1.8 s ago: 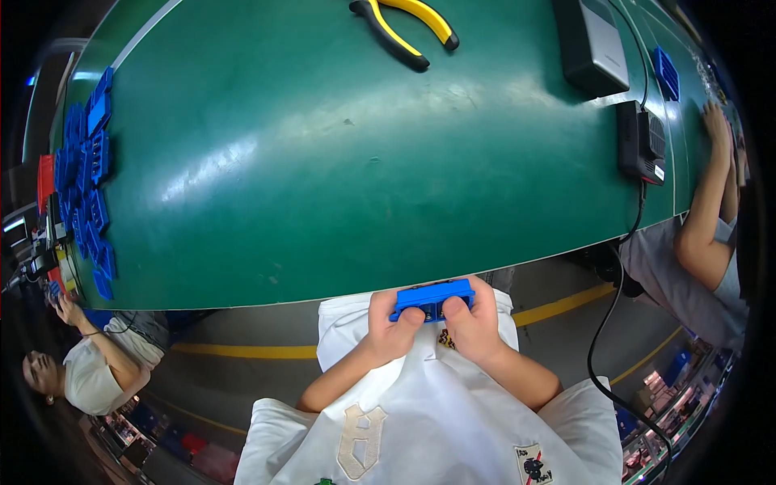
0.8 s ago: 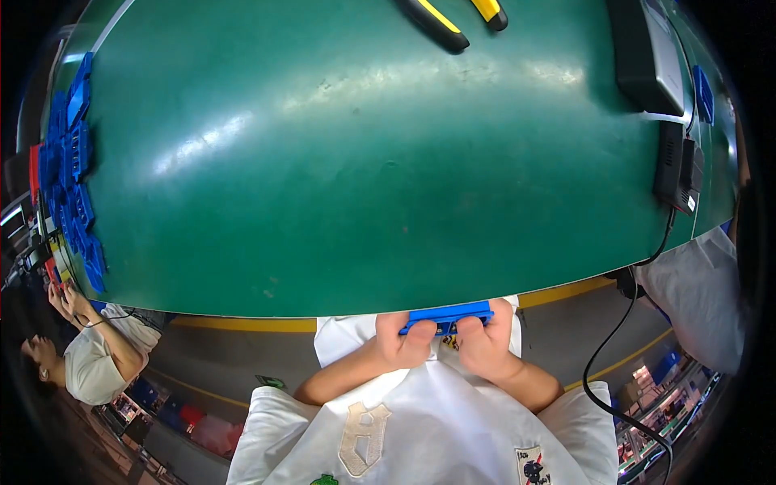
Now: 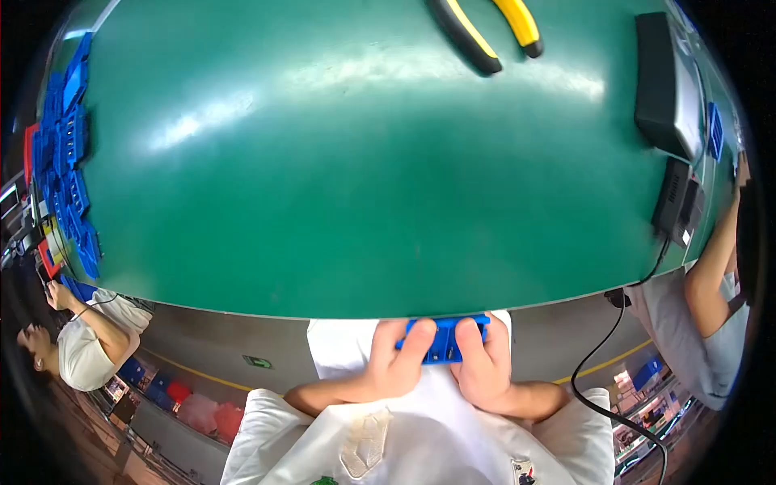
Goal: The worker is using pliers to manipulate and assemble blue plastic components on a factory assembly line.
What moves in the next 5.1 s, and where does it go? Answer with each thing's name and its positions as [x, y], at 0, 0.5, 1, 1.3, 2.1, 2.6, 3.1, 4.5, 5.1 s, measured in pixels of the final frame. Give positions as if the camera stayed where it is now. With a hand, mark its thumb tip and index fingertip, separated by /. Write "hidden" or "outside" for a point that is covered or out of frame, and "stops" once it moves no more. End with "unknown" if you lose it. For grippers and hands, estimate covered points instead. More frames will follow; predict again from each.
blue plastic battery holder: [444, 338] [450, 341] [446, 292] [441, 295] [453, 302] [443, 306] [451, 299] [450, 302] [448, 306]
left hand: [424, 327]/[438, 305] [442, 355]/[434, 330] [456, 298]/[447, 277] [429, 303]/[397, 260] [444, 304]/[438, 269] [435, 330]/[434, 262] [423, 322]/[447, 270] [434, 328]/[443, 270] [436, 328]/[436, 271]
right hand: [456, 326]/[437, 316] [452, 354]/[441, 329] [452, 351]/[461, 262] [435, 331]/[444, 265] [454, 330]/[458, 267] [440, 333]/[436, 286] [454, 304]/[447, 286] [450, 311]/[442, 276] [444, 316]/[440, 284]

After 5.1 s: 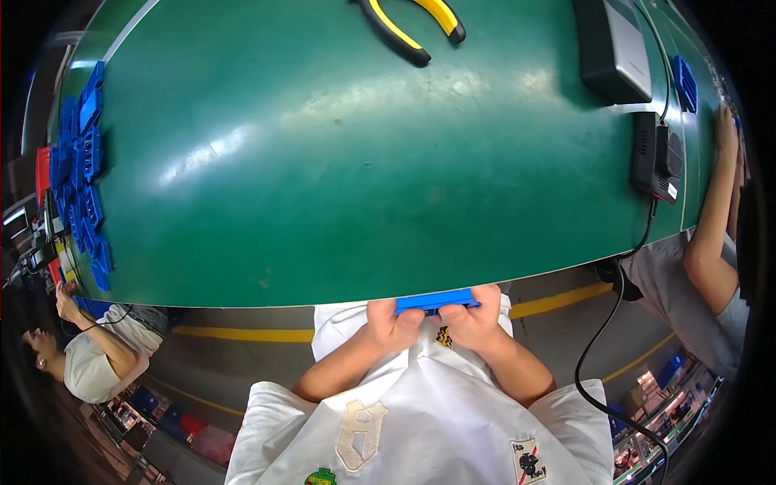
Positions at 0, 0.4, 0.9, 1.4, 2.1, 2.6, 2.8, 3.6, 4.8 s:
blue plastic battery holder: [435, 301] [438, 315] [436, 331] [437, 338] [434, 315] [435, 332] [430, 327] [412, 340] [361, 215]
left hand: [421, 320]/[420, 266] [416, 332]/[426, 281] [403, 347]/[408, 299] [418, 334]/[428, 314] [382, 311]/[433, 280] [391, 307]/[431, 323] [397, 305]/[426, 312] [408, 376]/[379, 335] [339, 254]/[320, 172]
right hand: [432, 311]/[428, 281] [435, 325]/[430, 301] [433, 336]/[430, 310] [443, 322]/[435, 324] [442, 308]/[431, 296] [441, 314]/[430, 315] [436, 304]/[426, 306] [437, 300]/[414, 264] [376, 265]/[358, 186]

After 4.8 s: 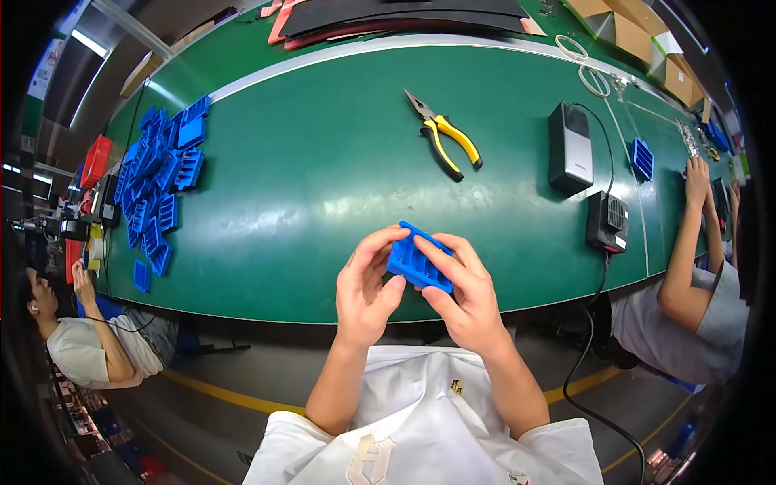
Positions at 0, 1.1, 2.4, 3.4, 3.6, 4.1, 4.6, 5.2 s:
blue plastic battery holder: [641, 159] [641, 159] [641, 159] [636, 155] [634, 169] [606, 232] [358, 142] [355, 147]
yellow and black needle-nose pliers: [439, 130] [439, 130] [448, 103] [581, 76] [622, 92] [624, 63] [610, 28] hidden
left hand: [405, 279]/[400, 232] [397, 286]/[384, 234] [136, 201]/[134, 222] [622, 168]/[641, 141] [624, 180]/[636, 156] [586, 229]/[615, 217] [362, 151]/[360, 135] [343, 159]/[337, 139]
right hand: [422, 292]/[420, 242] [419, 301]/[416, 248] [444, 136]/[450, 120] [398, 102]/[406, 104] [413, 104]/[419, 105] [411, 107]/[414, 90] [449, 93]/[448, 92] [377, 145]/[385, 135]

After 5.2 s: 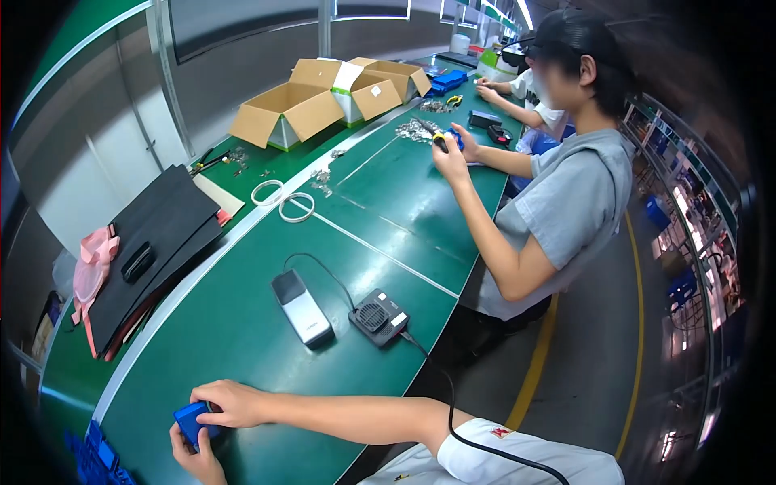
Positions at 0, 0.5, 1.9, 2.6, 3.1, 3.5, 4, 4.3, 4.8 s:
blue plastic battery holder: [196, 423] [199, 408] [208, 410] [208, 409] [208, 404] stops
left hand: [200, 428]/[186, 418] [188, 425]/[181, 417] [198, 432]/[199, 436] [198, 434]/[198, 438] [208, 434]/[206, 435] [212, 435]/[209, 433] stops

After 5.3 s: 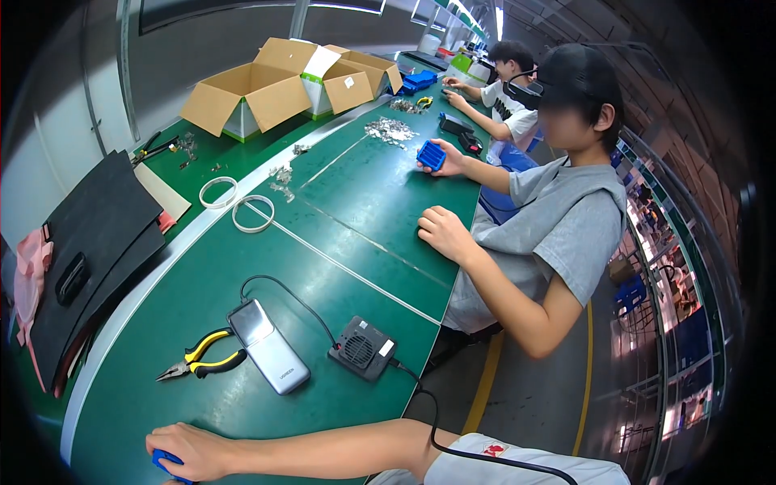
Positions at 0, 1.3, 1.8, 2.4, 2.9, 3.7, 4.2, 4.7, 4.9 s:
blue plastic battery holder: [170, 464] [171, 451] [163, 459] [153, 471] outside outside outside stops
yellow and black needle-nose pliers: [202, 360] [202, 360] [196, 359] [175, 384] [191, 484] outside outside outside outside
left hand: outside [197, 474]/[152, 453] [156, 473]/[154, 469] [142, 465]/[132, 453] [145, 482]/[119, 468] [145, 483]/[126, 474] [143, 482]/[125, 473] [145, 481]/[123, 470] [147, 478]/[122, 465]
right hand: [168, 464]/[164, 456] [166, 453]/[147, 423] [211, 365]/[202, 339] [178, 383]/[198, 386] [201, 484]/outside outside outside outside outside

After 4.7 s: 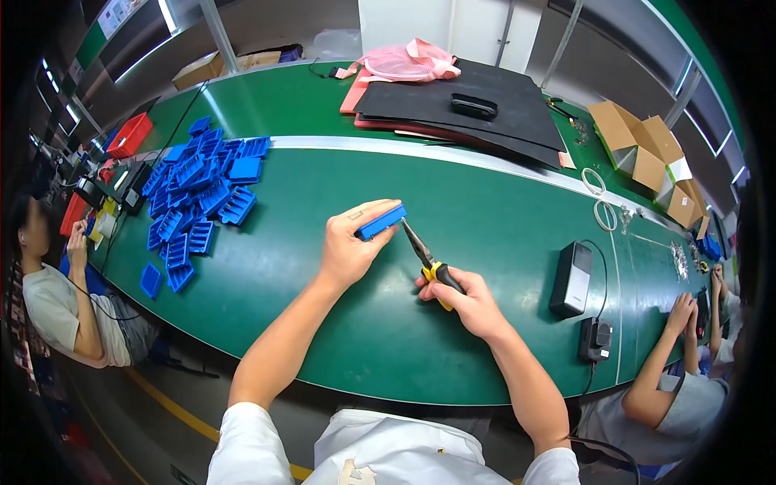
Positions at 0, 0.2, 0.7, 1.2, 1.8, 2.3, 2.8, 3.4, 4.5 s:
blue plastic battery holder: [381, 222] [383, 220] [383, 222] [387, 221] [387, 223] [376, 217] [392, 232] [422, 445] [430, 412]
yellow and black needle-nose pliers: [436, 273] [431, 277] [430, 278] [431, 277] [433, 277] [439, 273] [472, 242] stops
left hand: [393, 226]/[396, 203] [396, 228]/[397, 201] [395, 229]/[397, 203] [396, 228]/[398, 203] [389, 228]/[398, 205] [389, 222]/[388, 201] [385, 217]/[393, 206] [410, 445]/[414, 427] [428, 415]/[424, 392]
right hand: [434, 288]/[424, 287] [429, 293]/[420, 292] [427, 292]/[421, 293] [427, 291]/[424, 294] [428, 291]/[430, 298] [437, 285]/[433, 289] [464, 261]/[482, 245] [430, 457]/[430, 434] [430, 420]/[434, 394]

